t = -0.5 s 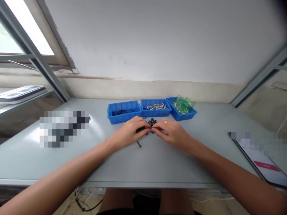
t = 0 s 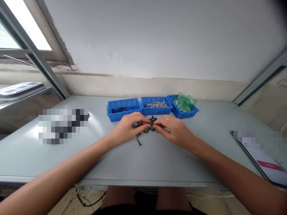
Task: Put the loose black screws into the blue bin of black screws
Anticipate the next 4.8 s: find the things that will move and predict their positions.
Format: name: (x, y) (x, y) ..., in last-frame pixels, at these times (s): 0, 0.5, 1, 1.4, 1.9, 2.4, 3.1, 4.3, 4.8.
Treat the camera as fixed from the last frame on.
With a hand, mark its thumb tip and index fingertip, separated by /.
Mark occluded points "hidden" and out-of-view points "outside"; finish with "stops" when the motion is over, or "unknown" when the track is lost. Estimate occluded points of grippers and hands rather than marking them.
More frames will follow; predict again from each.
left hand: (149, 127)/(150, 127) (150, 132)/(151, 132) (150, 131)/(151, 130) (150, 131)/(151, 131) (150, 131)/(151, 130) (130, 108)/(130, 102) (146, 129)/(149, 127) (149, 133)/(149, 135) (147, 130)/(149, 132)
right hand: (155, 128)/(154, 129) (155, 130)/(153, 131) (153, 132)/(152, 134) (157, 131)/(155, 130) (155, 132)/(154, 134) (157, 132)/(155, 131) (161, 126)/(158, 127) (155, 134)/(150, 133) (154, 134)/(151, 134)

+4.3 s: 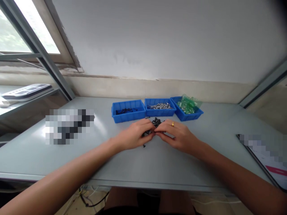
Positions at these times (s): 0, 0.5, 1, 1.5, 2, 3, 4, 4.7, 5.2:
left hand: (154, 134)/(154, 136) (152, 131)/(154, 133) (155, 137)/(154, 139) (153, 134)/(156, 134) (154, 138)/(154, 141) (148, 124)/(151, 121) (156, 133)/(157, 134) (155, 133)/(156, 134) (155, 133)/(155, 131)

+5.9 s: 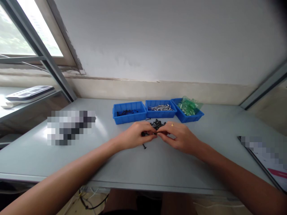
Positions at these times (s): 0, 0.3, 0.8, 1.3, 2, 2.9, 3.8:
left hand: (155, 137)/(155, 138) (154, 133)/(155, 133) (133, 111)/(133, 104) (153, 133)/(155, 129) (154, 134)/(154, 136) (152, 138)/(151, 141) (153, 137)/(153, 140)

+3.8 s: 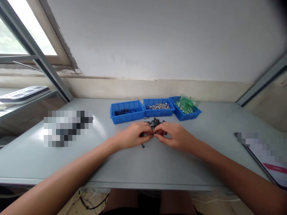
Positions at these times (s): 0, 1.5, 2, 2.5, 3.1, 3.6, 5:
small bunch of black screws: hidden hidden hidden hidden (153, 129) (152, 132) (154, 135)
left hand: (151, 137)/(152, 139) (143, 121)/(145, 122) (145, 124)/(148, 121) (150, 132)/(153, 129) (150, 130)/(152, 129) (149, 135)/(150, 136) (153, 137)/(153, 137)
right hand: (157, 137)/(155, 136) (159, 132)/(156, 128) (158, 132)/(158, 131) (161, 128)/(160, 132) (158, 132)/(155, 132) (157, 135)/(154, 135) (158, 137)/(160, 141)

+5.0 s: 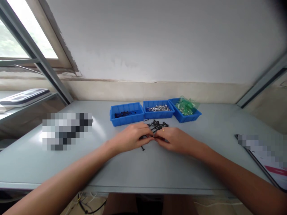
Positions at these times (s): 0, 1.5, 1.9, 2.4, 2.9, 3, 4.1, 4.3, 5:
small bunch of black screws: hidden hidden hidden hidden hidden (154, 131) (152, 137) (153, 134) (155, 137)
left hand: (153, 139)/(153, 139) (145, 132)/(148, 134) (146, 133)/(148, 134) (145, 133)/(148, 135) (147, 133)/(150, 134) (150, 136)/(151, 135) (149, 140)/(148, 143) (151, 138)/(151, 140) (155, 141)/(153, 145)
right hand: (157, 140)/(159, 143) (164, 131)/(164, 131) (163, 131)/(162, 132) (164, 130)/(164, 130) (163, 128)/(161, 130) (159, 131)/(157, 132) (155, 141)/(152, 136) (157, 137)/(155, 136) (158, 139)/(156, 138)

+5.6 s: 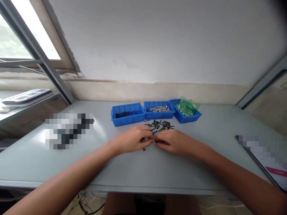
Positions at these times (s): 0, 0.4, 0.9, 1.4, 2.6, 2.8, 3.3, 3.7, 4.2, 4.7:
small bunch of black screws: hidden hidden hidden (154, 130) (155, 136) (155, 135) (154, 136) (154, 138) hidden hidden
left hand: (152, 141)/(153, 142) (154, 143)/(153, 145) (132, 112)/(132, 108) (152, 134)/(153, 130) (152, 137)/(154, 137) (152, 137)/(153, 139) (152, 137)/(153, 139) (151, 139)/(152, 140) (127, 109)/(127, 106) (146, 130)/(150, 127)
right hand: (157, 144)/(159, 147) (157, 143)/(154, 141) (158, 135)/(154, 132) (160, 131)/(158, 132) (158, 140)/(158, 142) (158, 137)/(157, 138) (159, 137)/(157, 135) (157, 142)/(159, 145) (156, 139)/(156, 136) (160, 130)/(160, 131)

